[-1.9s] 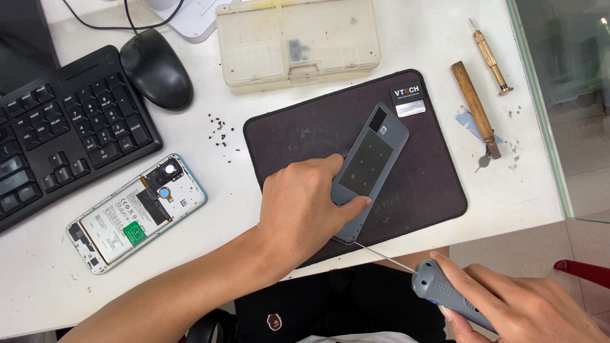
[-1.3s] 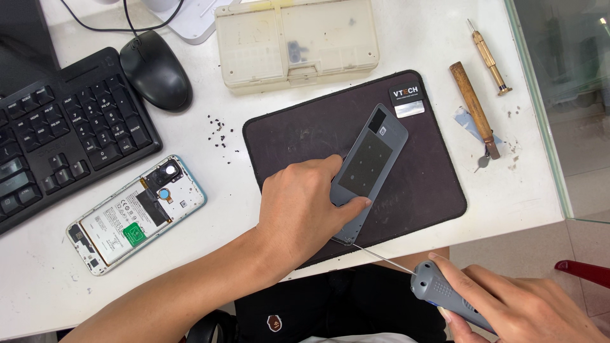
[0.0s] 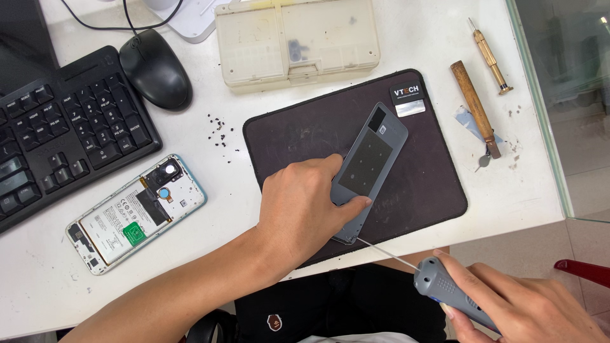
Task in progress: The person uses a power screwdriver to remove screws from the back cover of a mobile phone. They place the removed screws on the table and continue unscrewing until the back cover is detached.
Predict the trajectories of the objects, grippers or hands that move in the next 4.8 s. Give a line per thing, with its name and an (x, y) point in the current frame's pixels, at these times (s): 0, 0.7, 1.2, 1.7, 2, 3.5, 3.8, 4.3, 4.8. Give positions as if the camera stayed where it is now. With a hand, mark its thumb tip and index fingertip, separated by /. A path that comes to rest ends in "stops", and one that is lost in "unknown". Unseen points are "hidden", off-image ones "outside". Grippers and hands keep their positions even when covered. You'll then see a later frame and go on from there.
gray power screwdriver: (452, 293) (455, 285) (456, 281) (468, 290) (461, 294) (421, 303) (432, 297) (472, 287) (454, 288)
left hand: (363, 204)/(337, 195) (363, 204)/(336, 195) (363, 203)/(337, 194) (366, 200)/(329, 155) (376, 251)/(361, 200) (217, 161)/(206, 149) (237, 166)/(235, 145) (356, 275)/(371, 249) (371, 251)/(365, 241)
right hand: (460, 317)/(450, 258) (466, 310)/(453, 252) (462, 304)/(451, 245) (470, 305)/(467, 255) (460, 308)/(457, 263) (437, 312)/(402, 277) (442, 310)/(419, 272) (469, 295)/(469, 257) (452, 300)/(449, 262)

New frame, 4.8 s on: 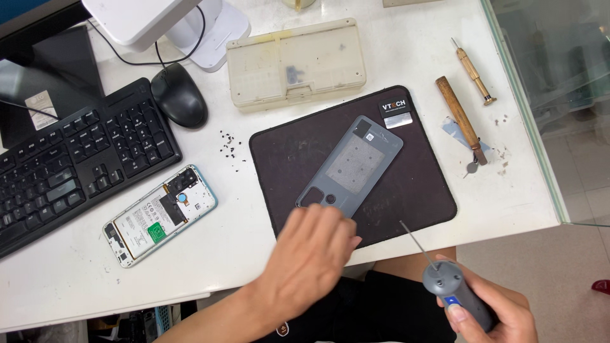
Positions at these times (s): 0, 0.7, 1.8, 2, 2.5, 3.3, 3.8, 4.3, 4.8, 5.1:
gray power screwdriver: (456, 292) (431, 289) (417, 299) (418, 297) (439, 287) (458, 276) (445, 263) (459, 262) (469, 264) (468, 297)
left hand: (355, 242)/(349, 233) (327, 238)/(323, 212) (212, 206)/(221, 199) (202, 180)/(216, 190) (219, 158)/(213, 159) (350, 194)/(309, 165) (356, 200)/(326, 193) (352, 184)/(337, 177) (350, 181)/(335, 172) (335, 203)/(329, 174)
right hand: (453, 303)/(450, 265) (429, 299)/(429, 259) (404, 310)/(432, 273) (407, 310)/(427, 269) (425, 296)/(442, 257) (457, 294)/(456, 243) (453, 282)/(438, 230) (460, 282)/(443, 229) (459, 283)/(447, 240) (467, 304)/(446, 280)

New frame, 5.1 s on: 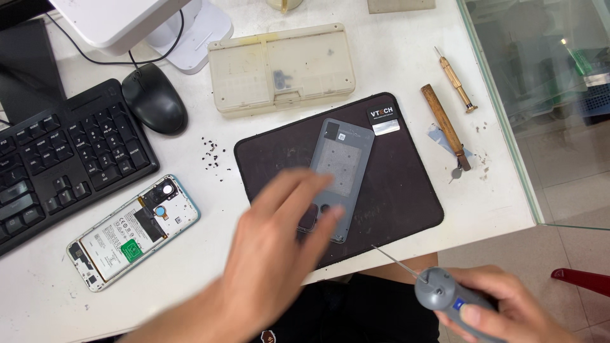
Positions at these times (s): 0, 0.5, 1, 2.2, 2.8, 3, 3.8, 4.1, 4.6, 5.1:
gray power screwdriver: (453, 299) (394, 320) (386, 316) (430, 267) (427, 265) (421, 268) (434, 287) (434, 287) (433, 284) (452, 269)
left hand: (328, 218)/(320, 187) (373, 269)/(377, 267) (350, 254)/(357, 253) (330, 170)/(301, 160) (333, 177)/(307, 166) (332, 175)/(305, 166) (348, 187)/(308, 176) (378, 236)/(384, 219) (360, 210)/(367, 211) (354, 204)/(303, 175)
right hand: (453, 307)/(431, 282) (397, 332)/(384, 292) (387, 324)/(394, 285) (444, 258)/(407, 232) (444, 254)/(402, 236) (441, 263)/(400, 238) (436, 289)/(418, 279) (437, 295)/(422, 274) (436, 294)/(422, 268) (458, 292)/(444, 228)

